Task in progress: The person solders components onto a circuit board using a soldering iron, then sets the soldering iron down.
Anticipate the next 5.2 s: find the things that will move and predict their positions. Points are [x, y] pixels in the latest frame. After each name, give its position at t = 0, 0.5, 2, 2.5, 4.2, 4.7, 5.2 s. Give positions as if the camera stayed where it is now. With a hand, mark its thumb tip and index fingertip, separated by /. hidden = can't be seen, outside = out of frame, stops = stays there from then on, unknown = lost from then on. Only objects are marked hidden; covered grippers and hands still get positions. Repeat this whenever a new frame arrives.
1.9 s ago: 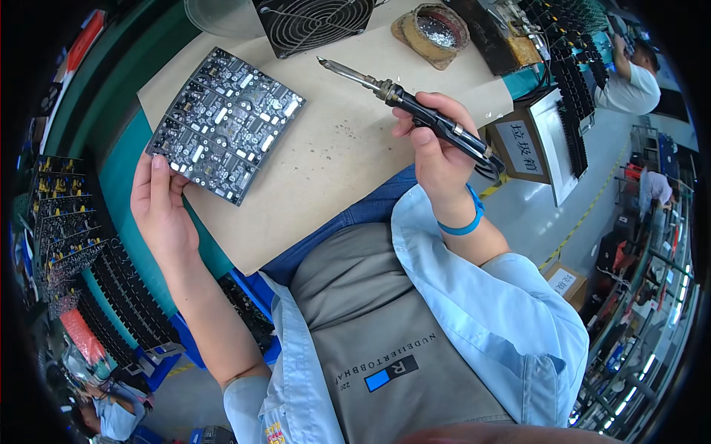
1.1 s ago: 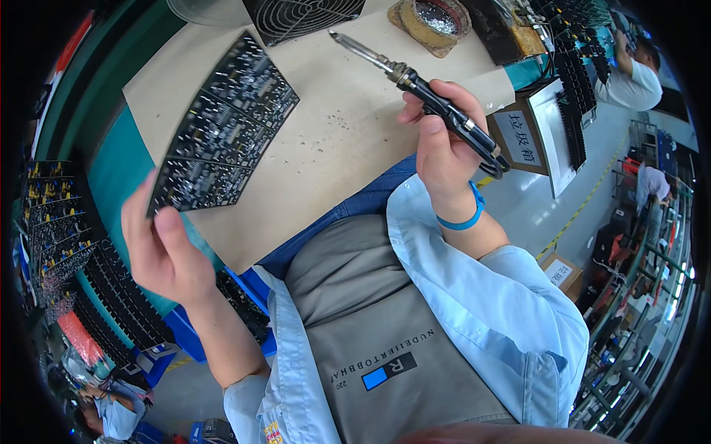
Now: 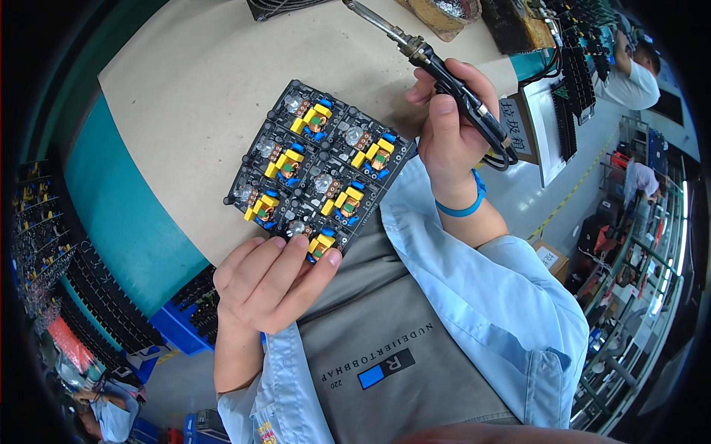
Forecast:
black circuit board panel: [317, 169] [316, 170] [203, 90] [218, 88] [222, 94] stops
black soldering iron: [435, 69] [437, 69] [433, 73] [341, 183] [326, 195] [333, 188] [336, 184]
left hand: [317, 257]/[336, 256] [296, 253]/[326, 259] [124, 120]/[134, 102] [136, 118]/[145, 99] [137, 122]/[143, 104] stops
right hand: [435, 97]/[452, 61] [435, 95]/[452, 62] [432, 103]/[450, 68] [351, 209]/[342, 180] [342, 217]/[322, 195] [345, 216]/[329, 189] [346, 212]/[332, 186]

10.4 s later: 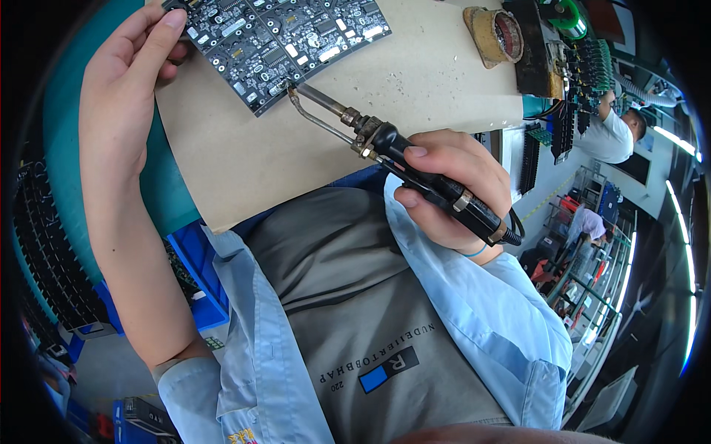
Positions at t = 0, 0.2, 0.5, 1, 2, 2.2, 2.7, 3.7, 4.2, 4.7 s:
black circuit board panel: [276, 31] [277, 31] [276, 31] [273, 30] [265, 28] [264, 27] [273, 30] [280, 50] stops
black soldering iron: [400, 151] [398, 151] [390, 158] [391, 155] [436, 139] [436, 136] [459, 133] [445, 117] [442, 110] [443, 111]
right hand: [394, 191]/[408, 152] [392, 190]/[407, 151] [386, 197]/[399, 158] [388, 195]/[399, 155] [422, 176]/[448, 135] [423, 171]/[449, 133] [442, 161]/[472, 127] [425, 141]/[452, 109] stops

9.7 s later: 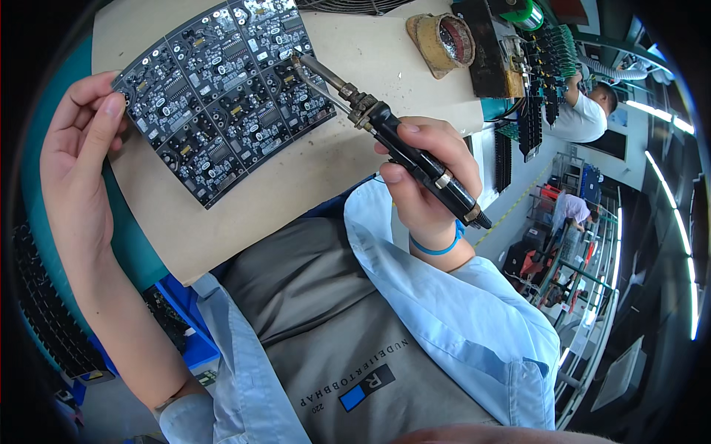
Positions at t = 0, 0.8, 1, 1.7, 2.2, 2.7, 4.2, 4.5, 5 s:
black circuit board panel: [223, 97] [225, 97] [225, 97] [224, 97] [223, 98] [224, 98] [231, 98] [229, 101] [238, 99]
black soldering iron: [390, 132] [390, 130] [391, 130] [391, 131] [390, 131] [393, 128] [400, 104] stops

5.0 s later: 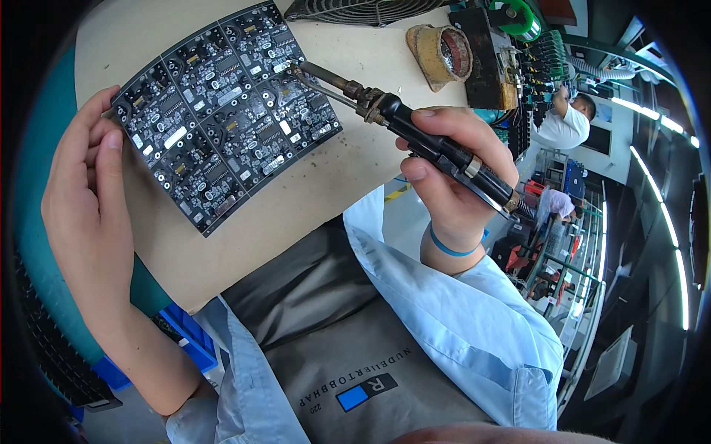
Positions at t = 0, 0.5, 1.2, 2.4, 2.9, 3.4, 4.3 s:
black soldering iron: [409, 125] [407, 124] [412, 124] [411, 125] [410, 127] [399, 132] [425, 120]
right hand: [396, 163]/[420, 118] [396, 163]/[417, 117] [397, 161]/[422, 116] [397, 161]/[421, 117] [398, 162]/[420, 120] [388, 172]/[409, 125] [411, 157]/[439, 113]

